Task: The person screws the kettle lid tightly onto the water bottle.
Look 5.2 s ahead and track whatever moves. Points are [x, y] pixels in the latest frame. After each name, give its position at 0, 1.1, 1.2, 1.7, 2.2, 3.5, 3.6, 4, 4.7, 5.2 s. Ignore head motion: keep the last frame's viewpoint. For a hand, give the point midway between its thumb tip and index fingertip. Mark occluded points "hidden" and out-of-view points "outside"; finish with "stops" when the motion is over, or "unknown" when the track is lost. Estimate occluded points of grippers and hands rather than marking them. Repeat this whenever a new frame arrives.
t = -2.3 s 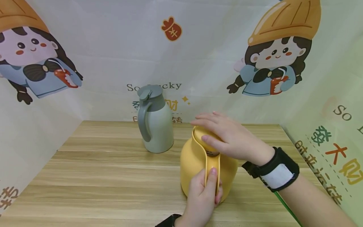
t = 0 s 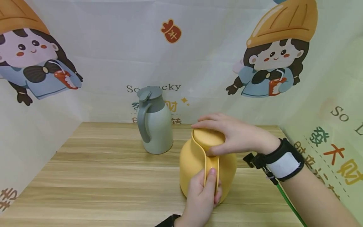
right hand: [194, 137] [195, 131] [194, 132] [192, 131] [192, 129] [197, 134] [197, 134] [196, 132] [194, 127] [193, 126]

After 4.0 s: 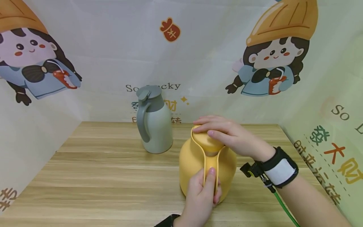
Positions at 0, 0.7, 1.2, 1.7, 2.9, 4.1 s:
right hand: [195, 131] [193, 127] [192, 126] [191, 128] [205, 142] [203, 142]

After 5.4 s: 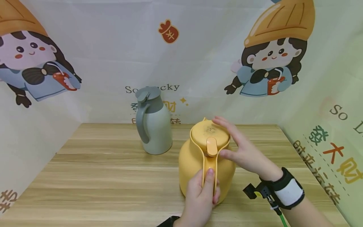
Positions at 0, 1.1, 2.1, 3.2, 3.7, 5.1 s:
yellow thermos kettle: [207, 166] [207, 166] [206, 167] [163, 160] [141, 161] hidden
yellow kettle lid: [210, 134] [209, 134] [207, 134] [160, 128] [134, 129] hidden
left hand: [210, 172] [210, 173] [202, 172] [153, 173] [127, 175] unknown
right hand: [208, 134] [219, 164] [214, 167] [178, 160] [158, 162] unknown

